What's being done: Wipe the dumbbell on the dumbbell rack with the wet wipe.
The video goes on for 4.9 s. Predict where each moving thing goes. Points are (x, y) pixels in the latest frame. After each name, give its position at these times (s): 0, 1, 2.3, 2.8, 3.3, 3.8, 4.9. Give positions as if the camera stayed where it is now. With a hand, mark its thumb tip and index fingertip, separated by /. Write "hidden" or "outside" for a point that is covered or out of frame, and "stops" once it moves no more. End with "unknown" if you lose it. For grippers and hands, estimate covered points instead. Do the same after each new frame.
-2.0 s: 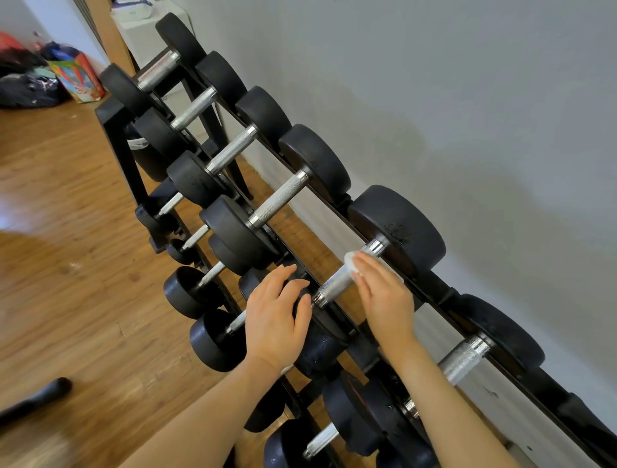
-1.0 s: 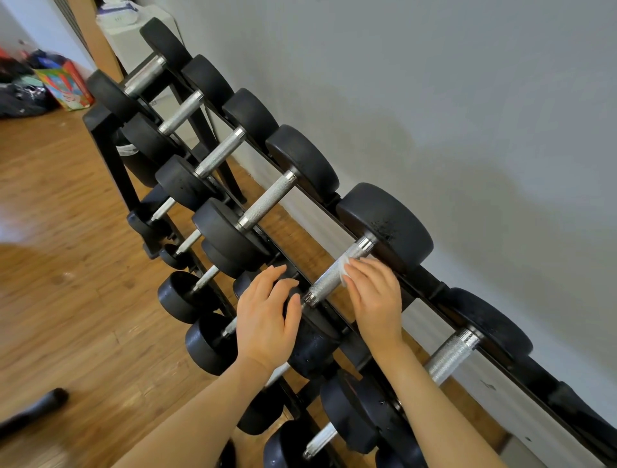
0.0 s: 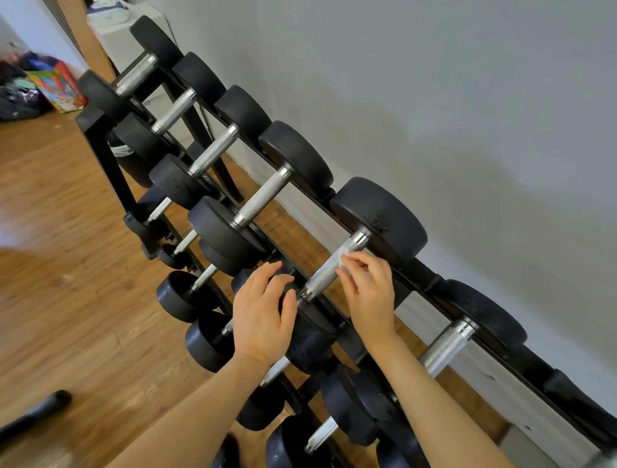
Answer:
small white wet wipe: (341, 263) (334, 271) (345, 264) (337, 274) (317, 275) (317, 265) (302, 289)
left hand: (289, 287)/(290, 280) (288, 287)/(289, 282) (287, 288)/(283, 270) (287, 288)/(284, 271) (289, 292)/(280, 265) (288, 294)/(282, 269) (285, 296)/(277, 271)
right hand: (343, 267)/(346, 254) (334, 275)/(334, 265) (341, 269)/(341, 259) (337, 274)/(337, 263) (317, 285)/(315, 273) (320, 267)/(318, 261) (314, 292)/(304, 281)

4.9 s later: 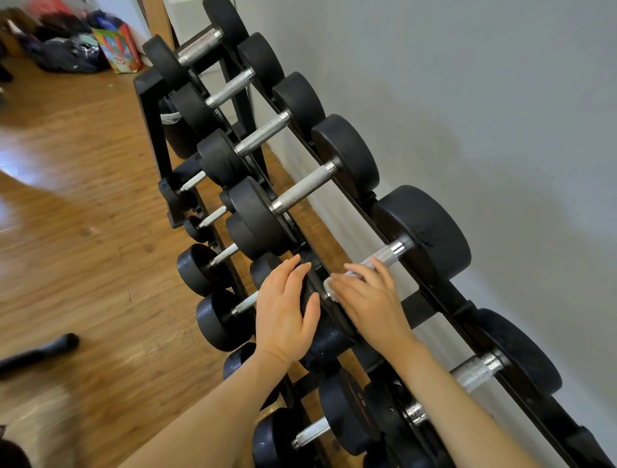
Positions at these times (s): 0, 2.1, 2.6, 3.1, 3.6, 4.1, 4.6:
small white wet wipe: (329, 287) (361, 280) (359, 281) (351, 300) (423, 357) (484, 428) (502, 386)
left hand: (314, 290)/(308, 264) (314, 290)/(309, 263) (315, 290)/(308, 263) (313, 288)/(305, 261) (326, 348)/(320, 304) (397, 423)/(385, 367) (435, 416)/(409, 362)
right hand: (340, 292)/(332, 279) (365, 281)/(360, 278) (358, 285)/(355, 283) (354, 300)/(351, 298) (421, 373)/(422, 353) (482, 442)/(484, 418) (499, 396)/(506, 377)

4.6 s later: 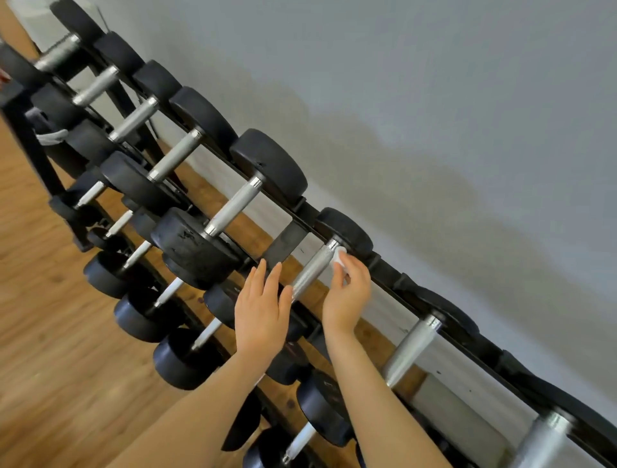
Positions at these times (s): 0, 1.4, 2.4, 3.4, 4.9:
small white wet wipe: (339, 257) (330, 251) (318, 254) (323, 246) (317, 250)
right hand: (338, 264)/(342, 250) (331, 258)/(334, 243) (317, 269)/(320, 254) (326, 262)/(328, 244) (321, 262)/(320, 248)

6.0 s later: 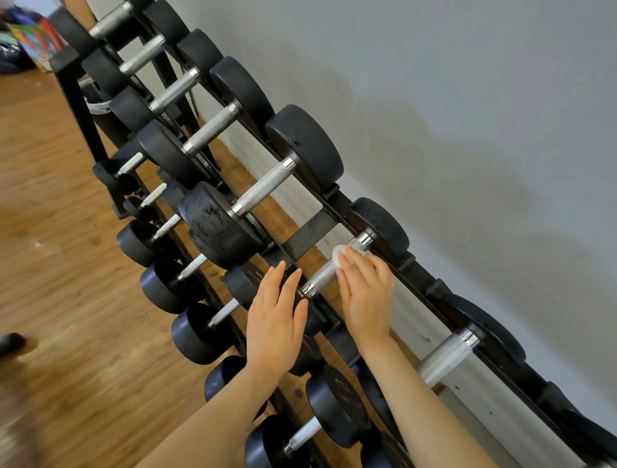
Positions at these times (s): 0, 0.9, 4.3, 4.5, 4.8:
small white wet wipe: (339, 255) (360, 257) (340, 268) (324, 271) (320, 265)
right hand: (340, 268)/(341, 253) (358, 265)/(361, 254) (343, 270)/(337, 262) (323, 286)/(321, 270) (321, 278)/(317, 266)

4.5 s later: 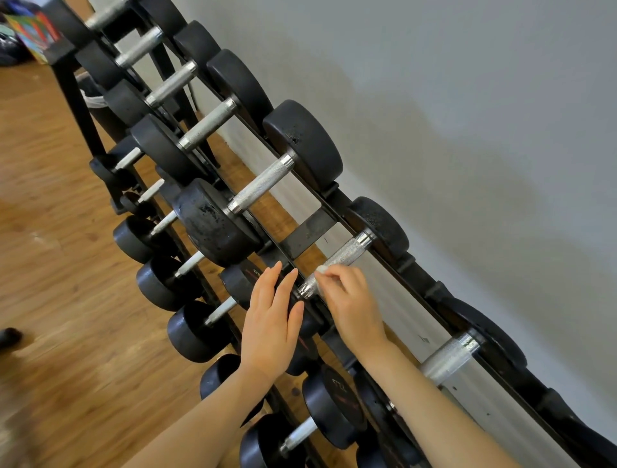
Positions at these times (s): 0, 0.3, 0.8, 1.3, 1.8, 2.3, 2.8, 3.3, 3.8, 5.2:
small white wet wipe: (321, 271) (318, 265) (313, 270) (308, 275) (312, 277) (316, 282) (313, 295) (312, 274) (305, 281) (309, 287)
left hand: (300, 299)/(292, 270) (298, 306)/(289, 270) (296, 312)/(285, 273) stops
right hand: (320, 287)/(319, 271) (318, 278)/(315, 266) (321, 267)/(318, 261) (312, 285)/(309, 273) (310, 292)/(309, 277) (315, 290)/(314, 278) (310, 302)/(308, 289) (314, 278)/(312, 267) (310, 280)/(306, 274) (311, 295)/(311, 279)

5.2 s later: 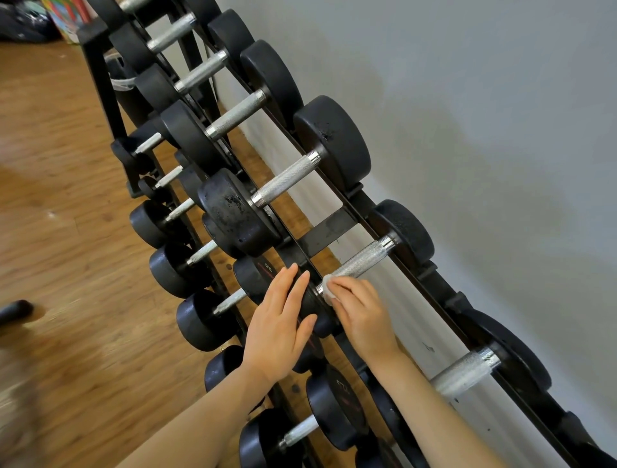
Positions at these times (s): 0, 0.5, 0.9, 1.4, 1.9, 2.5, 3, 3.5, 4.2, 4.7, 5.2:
small white wet wipe: (328, 287) (335, 295) (365, 296) (472, 392) (502, 405) (487, 374) (481, 378) (482, 361) (466, 359) (478, 359) (470, 355)
left hand: (313, 312)/(303, 270) (312, 311)/(302, 272) (315, 323)/(298, 282) (380, 397)/(369, 347) (434, 422)/(414, 368) (444, 432)/(411, 367) (440, 428)/(409, 367) (437, 427)/(410, 369) (429, 422)/(408, 371) stops
right hand: (330, 295)/(330, 279) (331, 300)/(331, 291) (365, 302)/(368, 289) (467, 398)/(475, 380) (507, 406)/(510, 389) (495, 377)/(497, 362) (486, 378)/(484, 360) (479, 381)/(474, 357) (457, 385)/(463, 361) (472, 383)/(472, 355) (466, 372)/(471, 346)

